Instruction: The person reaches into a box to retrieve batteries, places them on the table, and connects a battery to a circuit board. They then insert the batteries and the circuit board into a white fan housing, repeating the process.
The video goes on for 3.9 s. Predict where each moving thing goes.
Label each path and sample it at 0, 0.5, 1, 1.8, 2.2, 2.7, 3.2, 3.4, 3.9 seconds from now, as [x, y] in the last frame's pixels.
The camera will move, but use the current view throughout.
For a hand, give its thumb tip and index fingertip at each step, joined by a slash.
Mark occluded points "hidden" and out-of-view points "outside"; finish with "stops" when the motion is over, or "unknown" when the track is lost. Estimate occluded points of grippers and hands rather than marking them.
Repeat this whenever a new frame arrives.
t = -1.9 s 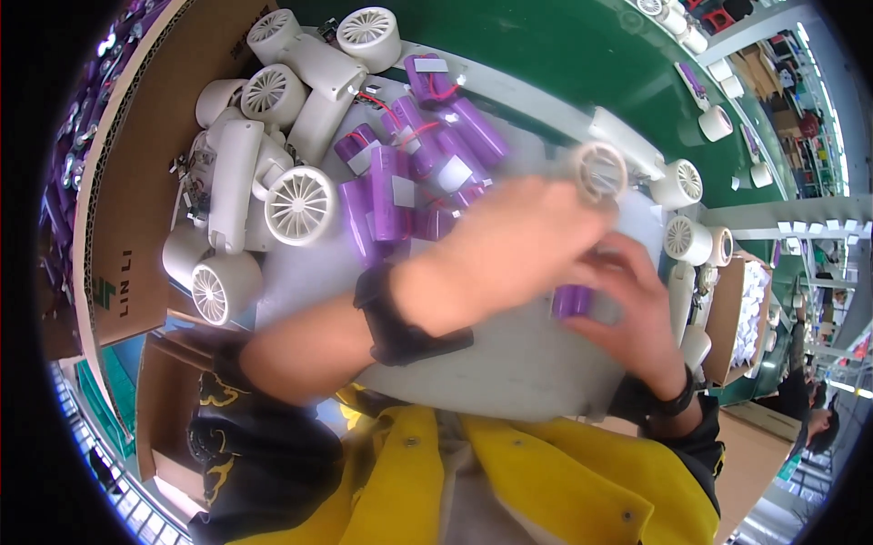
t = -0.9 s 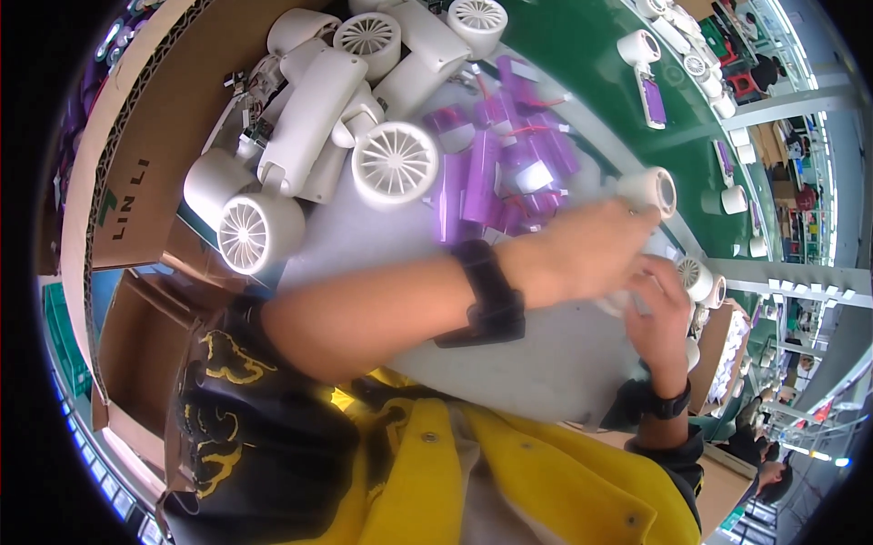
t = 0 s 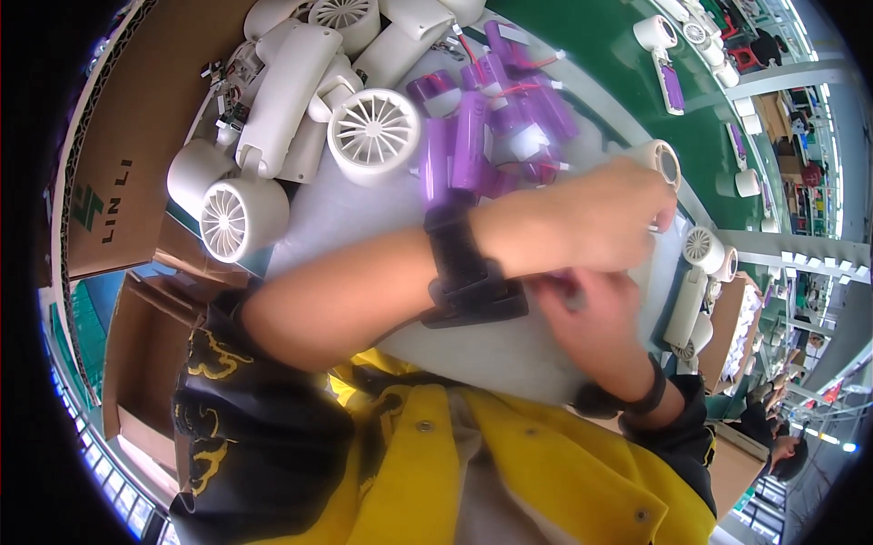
white handheld fan housing with circuit board: [647, 184] [646, 189] [646, 192] [626, 252] [633, 245] stops
purple battery pack: [557, 282] [532, 271] [544, 268] [664, 270] [645, 283] [634, 282] hidden hidden hidden
left hand: [644, 230]/[649, 219] [635, 229]/[636, 219] [627, 224]/[636, 217] [583, 241]/[604, 250] [583, 261]/[616, 262] [589, 249]/[619, 239] [595, 271]/[622, 262] [593, 276]/[620, 264] [602, 277]/[619, 263]
right hand: [539, 290]/[541, 260] [519, 284]/[527, 242] [527, 276]/[534, 250] [683, 267]/[676, 228] [618, 264]/[635, 254] [633, 263]/[641, 242] [626, 279]/[643, 245] [618, 280]/[640, 241] [607, 274]/[629, 233]

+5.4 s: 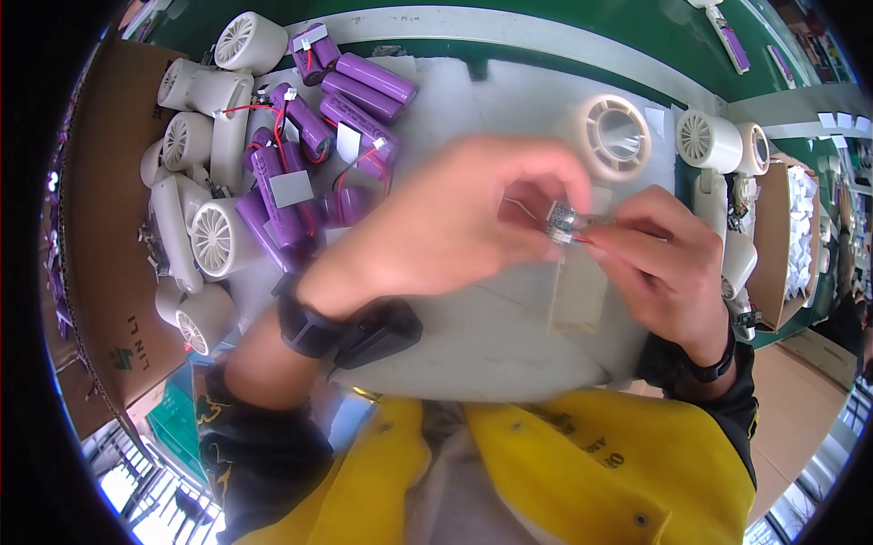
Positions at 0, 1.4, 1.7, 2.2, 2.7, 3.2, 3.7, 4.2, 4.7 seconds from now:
purple battery pack: hidden [607, 269] [608, 272] [607, 273] [612, 273] [624, 279] [623, 277] [621, 277] [619, 284]
left hand: [551, 256]/[580, 214] [548, 215]/[574, 186] [548, 220]/[575, 192] [554, 218]/[579, 195] [546, 215]/[573, 196] [555, 234]/[586, 191] [554, 230]/[589, 191] [556, 226]/[587, 192] [551, 221]/[600, 209]
right hand: [598, 249]/[595, 239] [587, 220]/[603, 178] [591, 229]/[603, 183] [584, 227]/[600, 180] [589, 223]/[598, 181] [598, 221]/[610, 201] [600, 224]/[610, 203] [602, 223]/[608, 200] [589, 236]/[609, 211]

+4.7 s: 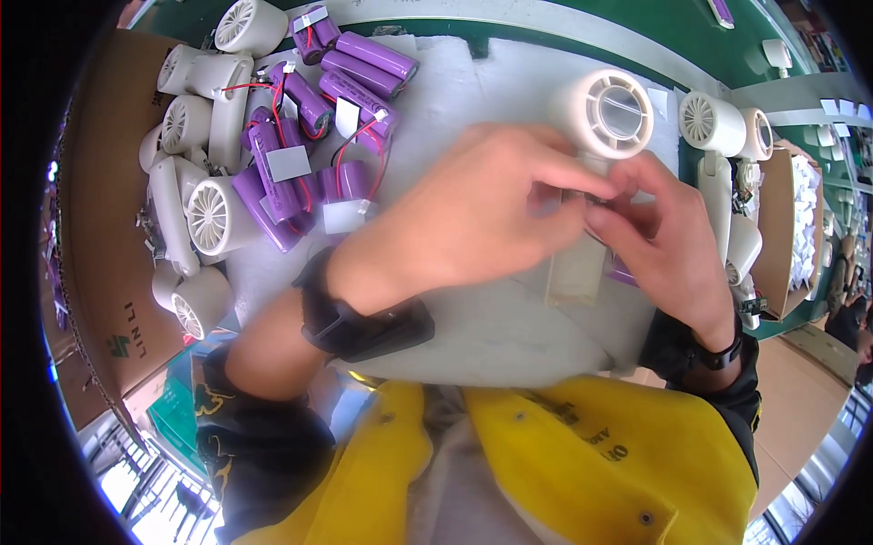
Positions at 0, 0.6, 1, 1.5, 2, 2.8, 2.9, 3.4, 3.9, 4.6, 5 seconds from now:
white handheld fan housing with circuit board: [592, 166] [563, 147] [560, 149] [562, 148] [561, 148] [560, 148] [562, 147] [561, 148] [560, 141] stops
purple battery pack: [623, 267] [621, 197] [618, 197] [620, 197] [620, 198] [626, 199] [626, 199] [626, 199] [622, 197] stops
small white adhesive backing paper: hidden [643, 198] [638, 198] [640, 198] [643, 198] [647, 187] [668, 181] hidden hidden hidden hidden
left hand: [554, 200]/[603, 189] [525, 172]/[579, 148] [518, 171]/[567, 147] [521, 169]/[569, 144] [521, 172]/[566, 145] [524, 169]/[566, 144] [526, 170]/[568, 145] [525, 167]/[571, 139] [522, 157]/[569, 126] stops
right hand: [592, 217]/[612, 192] [646, 218]/[646, 188] [644, 226]/[648, 213] [650, 225]/[654, 206] [654, 224]/[660, 212] [660, 195]/[672, 200] [674, 194]/[679, 197] [626, 203]/[628, 161] [624, 221]/[636, 193] [638, 227]/[651, 188] [642, 231]/[648, 184]

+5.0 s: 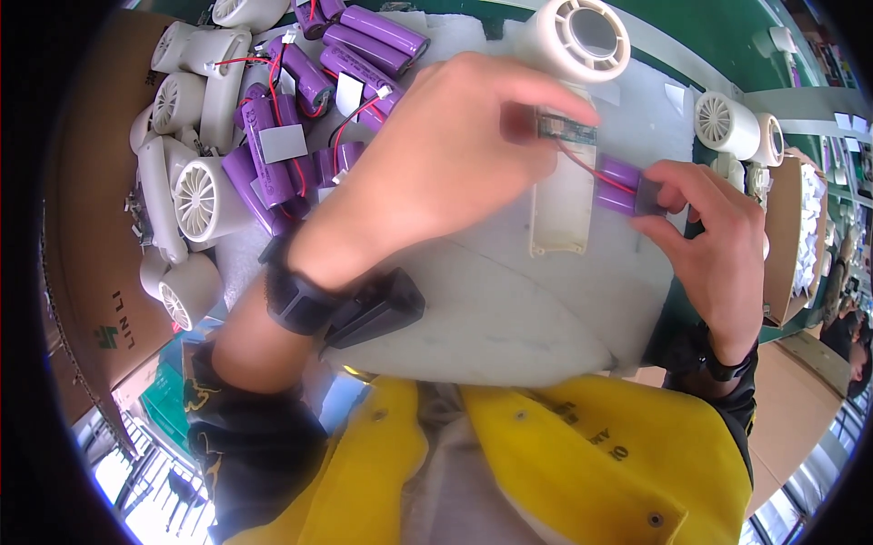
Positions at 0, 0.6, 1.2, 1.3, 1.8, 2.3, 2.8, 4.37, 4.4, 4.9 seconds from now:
white handheld fan housing with circuit board: [569, 129] [573, 130] [575, 133] [575, 130] [576, 117] [577, 116] [576, 118] outside stops
purple battery pack: [629, 188] [636, 233] [654, 247] [646, 248] [583, 227] [578, 211] [573, 206] outside stops
left hand: [532, 145]/[579, 118] [531, 147]/[577, 121] [544, 153]/[580, 120] [547, 151]/[585, 119] [553, 148]/[586, 126] [537, 142]/[573, 121] [547, 152]/[588, 124] [621, 178]/[619, 151] [624, 181]/[620, 154] [616, 270]/[613, 248]
right hand: [649, 228]/[658, 180] [623, 240]/[627, 154] [655, 340]/[620, 167] [650, 345]/[624, 169] [582, 282]/[596, 173] [581, 263]/[591, 176] [573, 253]/[599, 195] [652, 164]/[638, 87] [656, 161]/[637, 83] [503, 154]/[465, 127]

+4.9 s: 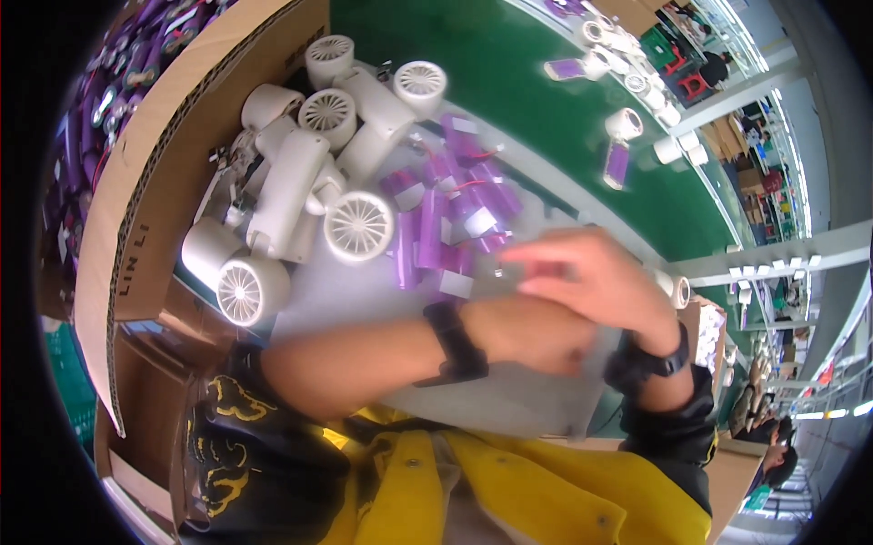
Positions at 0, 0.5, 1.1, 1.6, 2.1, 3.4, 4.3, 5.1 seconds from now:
white handheld fan housing with circuit board: [649, 310] [649, 310] [640, 310] [638, 290] [578, 281] [568, 286] stops
purple battery pack: [479, 218] [657, 241] hidden hidden hidden [588, 331] [584, 335] [598, 332]
left hand: [574, 365]/[571, 352] [564, 344]/[563, 339] [538, 270]/[535, 267] [591, 321]/[588, 280] [556, 322]/[574, 264] [537, 306]/[563, 299] [543, 309]/[568, 295] [544, 313]/[564, 296]
right hand: [535, 279]/[516, 256] [710, 226]/[692, 237] [638, 308]/[659, 306] [623, 300]/[639, 294] [584, 313]/[594, 285] [563, 314]/[586, 318] [557, 316]/[577, 314] [569, 315]/[583, 304]

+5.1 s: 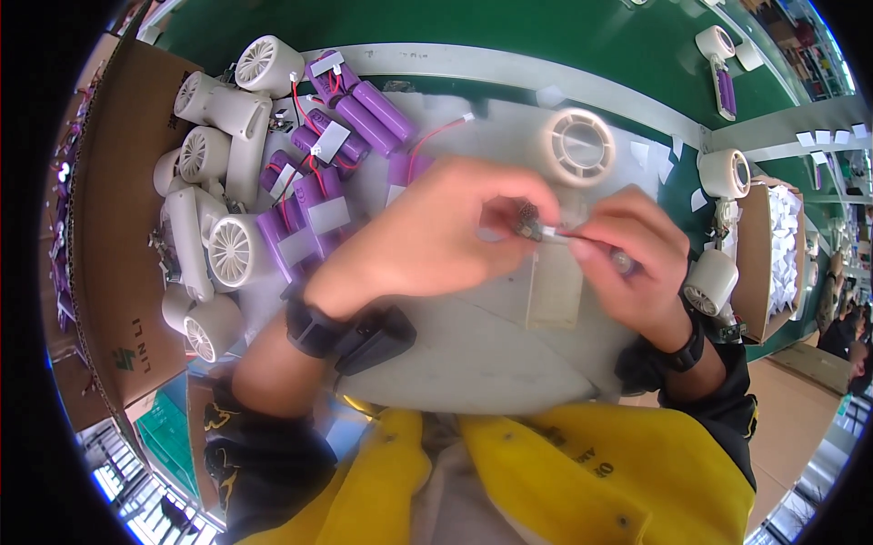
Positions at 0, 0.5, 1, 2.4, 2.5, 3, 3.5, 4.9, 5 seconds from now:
white handheld fan housing with circuit board: [565, 215] [562, 215] [565, 215] [491, 192] [484, 192] [538, 207] [552, 215] [548, 212] [538, 197]
purple battery pack: [621, 260] [610, 265] hidden hidden hidden [575, 233] [594, 248] [594, 265] [597, 259]
left hand: [526, 255]/[548, 225] [537, 247]/[549, 228] [523, 256]/[552, 220] [441, 210]/[471, 187] [442, 210]/[470, 189] [498, 226]/[516, 209] [515, 238]/[546, 206] [507, 225]/[559, 209] [500, 223]/[551, 202]
right hand: [568, 248]/[577, 232] [559, 246]/[561, 234] [560, 249]/[552, 234] [491, 221]/[499, 181] [485, 221]/[492, 180] [531, 226]/[542, 194] [554, 239]/[564, 221] [562, 271]/[565, 227] [569, 267]/[569, 208]

